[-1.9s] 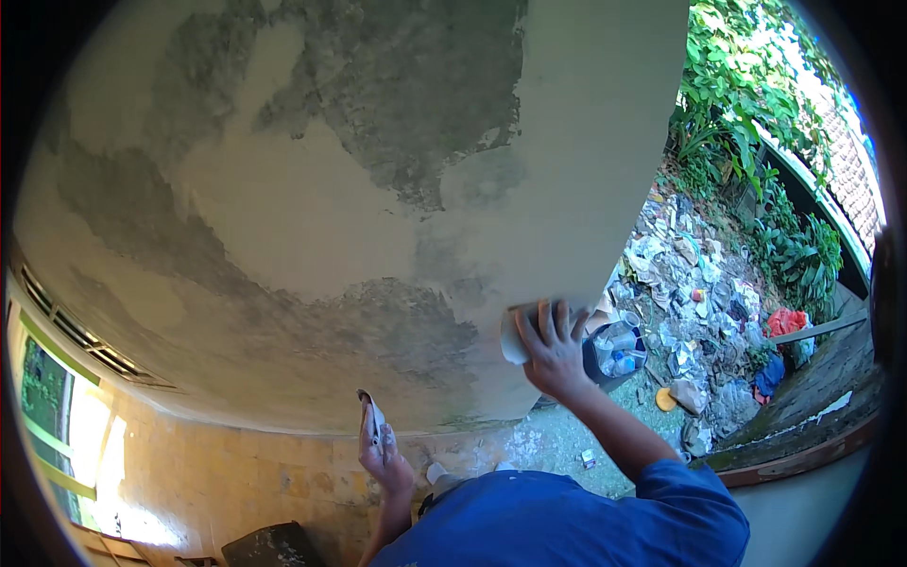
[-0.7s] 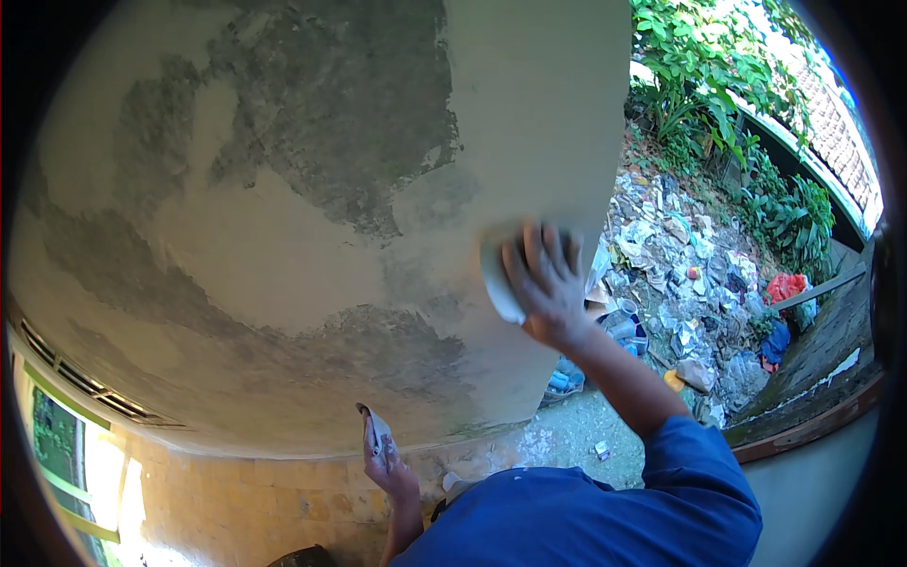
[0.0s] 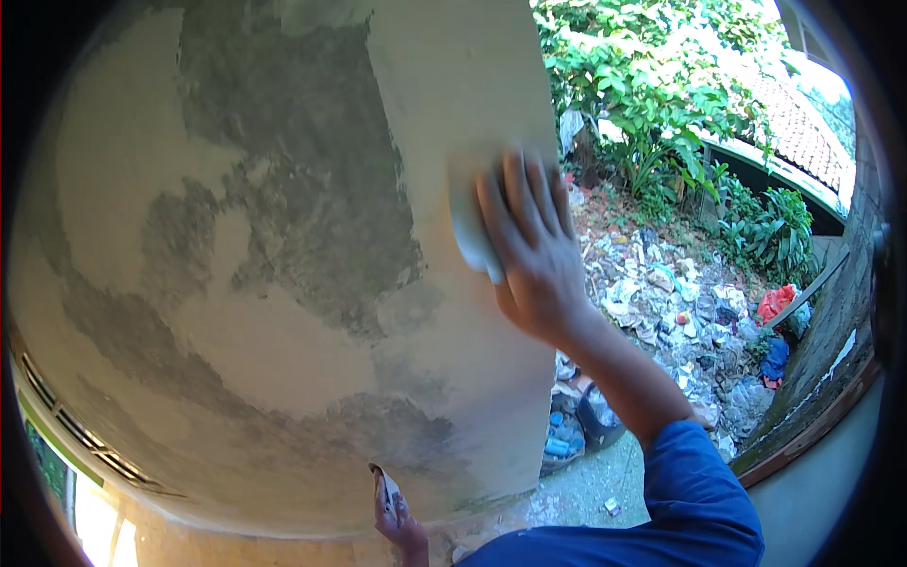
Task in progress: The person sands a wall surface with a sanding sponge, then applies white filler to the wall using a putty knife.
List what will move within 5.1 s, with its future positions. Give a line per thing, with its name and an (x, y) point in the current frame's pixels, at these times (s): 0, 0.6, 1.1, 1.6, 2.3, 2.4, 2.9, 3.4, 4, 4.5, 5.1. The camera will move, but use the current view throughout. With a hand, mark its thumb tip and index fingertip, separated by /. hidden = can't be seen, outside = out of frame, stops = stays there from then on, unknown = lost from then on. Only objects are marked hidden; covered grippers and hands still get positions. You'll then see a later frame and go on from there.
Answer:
pale sanding pad: (485, 210) (481, 206) (478, 203) outside outside outside (472, 113) (486, 109) (474, 90) (478, 96) (495, 293)
filler-stained flat scraper pad: (385, 489) (380, 487) (375, 484) (352, 503) (349, 526) (354, 527) (366, 526) (350, 539) (347, 542) (344, 552) outside

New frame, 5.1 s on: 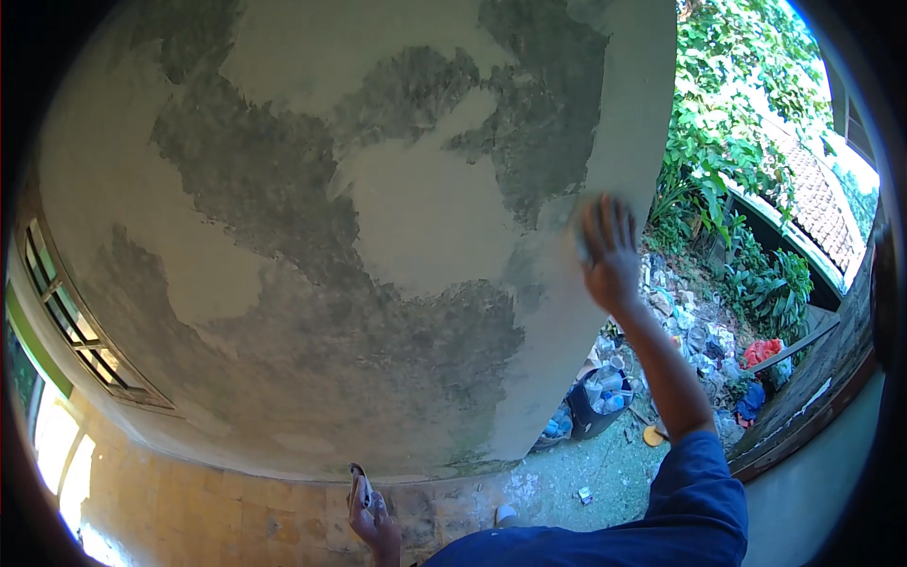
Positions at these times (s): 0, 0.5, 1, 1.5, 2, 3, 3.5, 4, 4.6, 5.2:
pale sanding pad: (591, 230) (511, 347) (499, 347) (474, 319) (476, 284) (493, 220) (488, 186) (512, 96) (490, 100) (500, 101)
filler-stained flat scraper pad: (361, 488) (386, 457) (407, 432) (364, 413) (350, 404) (335, 404) stops
left hand: (377, 493)/(362, 474) (399, 466)/(386, 446) (416, 435)/(405, 416) (377, 424)/(368, 404) (358, 414)/(352, 393) (337, 415)/(329, 393) (341, 414)/(334, 391) (341, 412)/(333, 387) (340, 415)/(333, 392) (339, 418)/(334, 396)
right hand: (588, 252)/(592, 208) (516, 364)/(509, 329) (502, 360)/(491, 328) (478, 333)/(464, 296) (474, 302)/(468, 263) (478, 251)/(489, 207) (479, 226)/(487, 176) (490, 148)/(501, 90) (477, 144)/(489, 87) (480, 149)/(499, 92)

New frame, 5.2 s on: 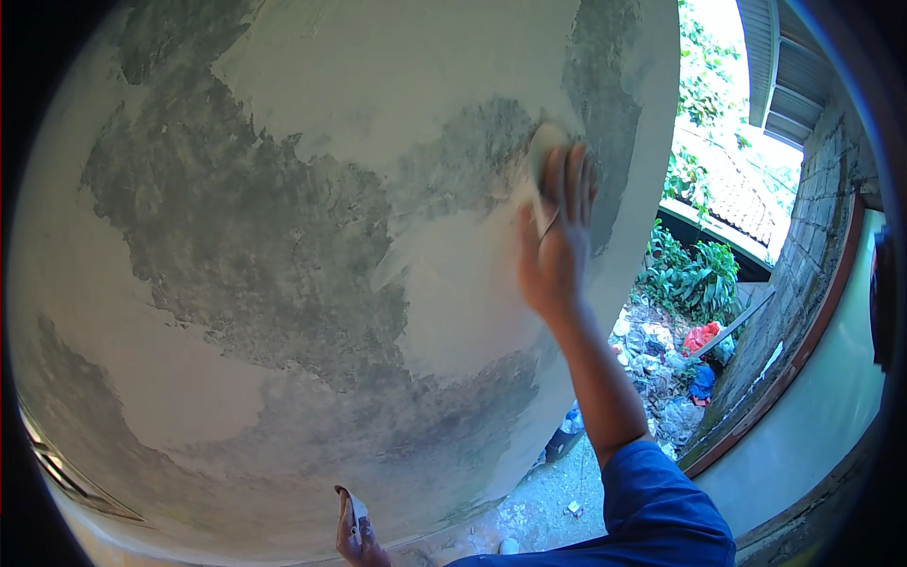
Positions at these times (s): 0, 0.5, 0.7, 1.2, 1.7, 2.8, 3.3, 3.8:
pale sanding pad: (546, 170) (559, 164) (473, 312) (469, 263) (459, 269) (529, 434) (537, 422) (528, 462)
filler-stained flat scraper pad: (353, 512) (349, 521) (356, 522) (385, 512) (421, 487) (461, 276) (469, 288) (478, 267)
left hand: (366, 524)/(353, 502) (362, 529)/(342, 506) (366, 529)/(346, 505) (394, 517)/(375, 496) (427, 495)/(412, 474) (488, 315)/(504, 265) (502, 322)/(506, 271) (513, 306)/(509, 248)
right hand: (516, 221)/(550, 161) (523, 215)/(554, 156) (472, 329)/(479, 278) (472, 298)/(482, 239) (479, 302)/(479, 244) (543, 452)/(532, 434) (549, 439)/(540, 424) (537, 469)/(527, 464)

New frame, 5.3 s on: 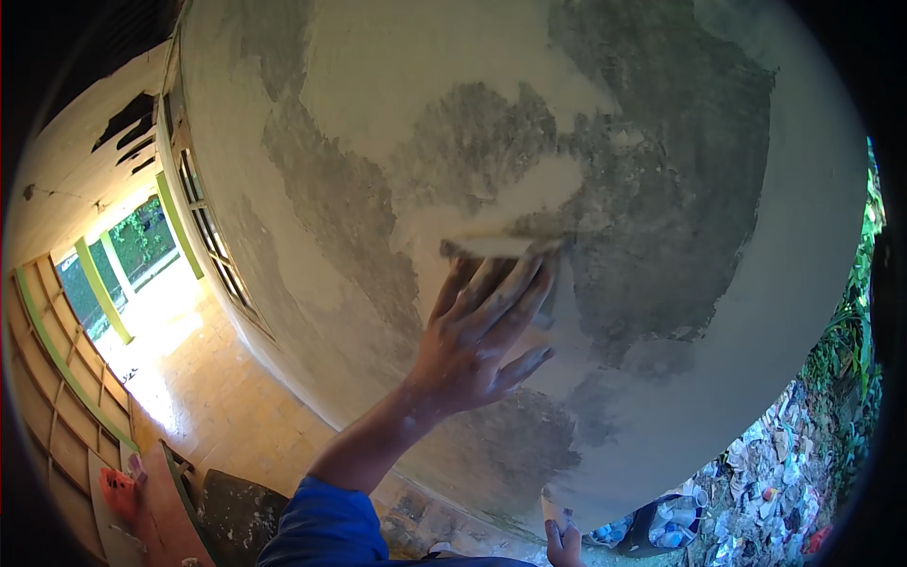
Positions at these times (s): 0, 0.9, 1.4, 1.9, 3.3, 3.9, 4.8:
filler-stained flat scraper pad: (506, 261) (541, 134) (514, 111) (523, 87) (513, 183) (532, 151) (518, 218)
left hand: (548, 340)/(552, 262) (583, 274)/(595, 165) (593, 243)/(579, 123) (607, 216)/(586, 89) (545, 298)/(557, 207) (576, 281)/(583, 170) (562, 328)/(565, 231)

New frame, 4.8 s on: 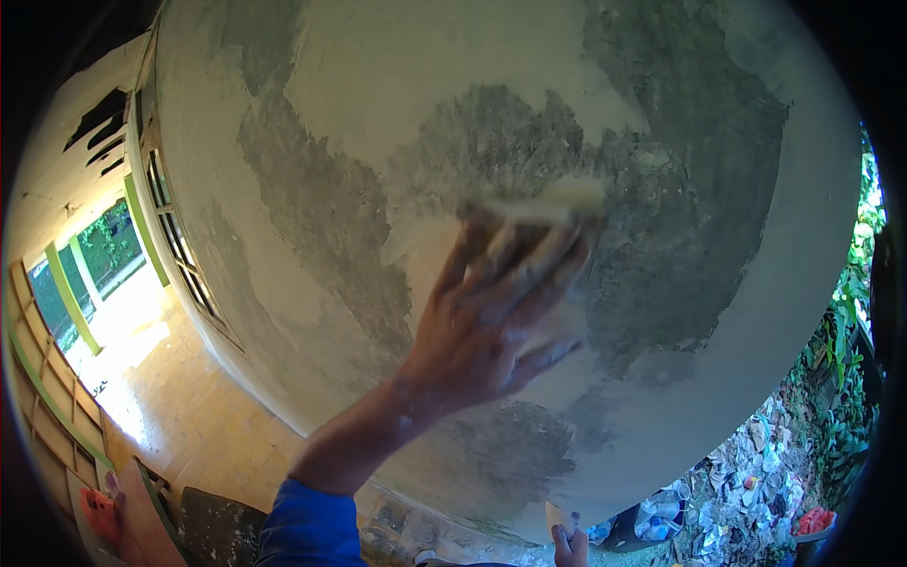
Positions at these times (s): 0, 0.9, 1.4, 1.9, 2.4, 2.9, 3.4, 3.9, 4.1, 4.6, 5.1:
filler-stained flat scraper pad: (531, 230) (535, 284) (537, 288) (530, 261) (513, 247) (514, 267) (510, 262) (502, 271) (506, 217) (505, 241) (492, 240)
left hand: (572, 342)/(582, 245) (581, 378)/(586, 291) (598, 379)/(593, 283) (573, 361)/(581, 272) (538, 353)/(557, 273) (539, 370)/(553, 290) (548, 368)/(556, 284) (540, 375)/(544, 292) (557, 321)/(564, 228) (537, 340)/(555, 258) (533, 337)/(542, 250)

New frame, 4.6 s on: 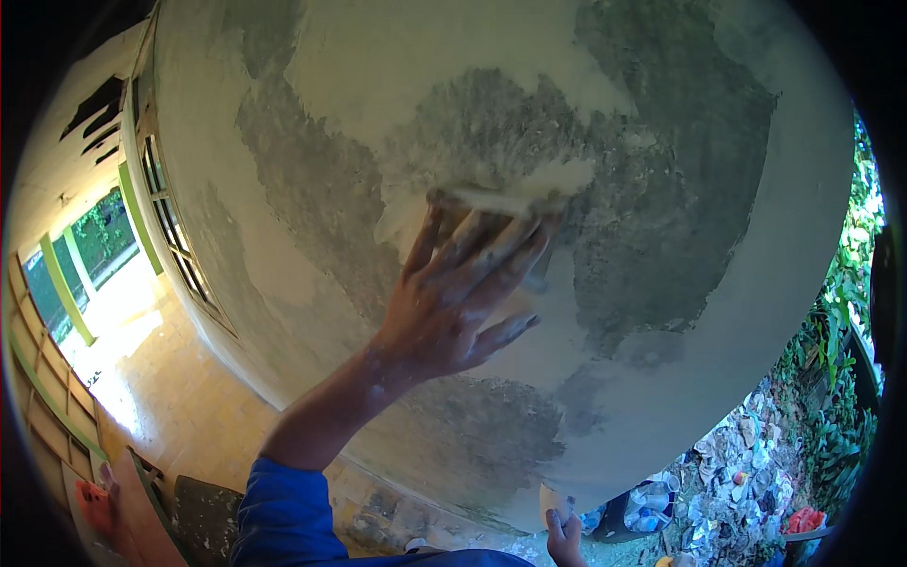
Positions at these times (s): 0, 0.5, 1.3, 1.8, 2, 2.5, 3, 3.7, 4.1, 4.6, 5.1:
filler-stained flat scraper pad: (495, 220) (481, 218) (470, 213) (485, 188) (452, 224) (457, 212) (443, 239) (459, 226) (468, 218) (455, 225) (482, 232)
left hand: (525, 318)/(543, 236) (521, 315)/(530, 228) (499, 314)/(514, 231) (515, 295)/(533, 209) (483, 313)/(495, 237) (488, 305)/(503, 226) (474, 324)/(491, 255) unknown

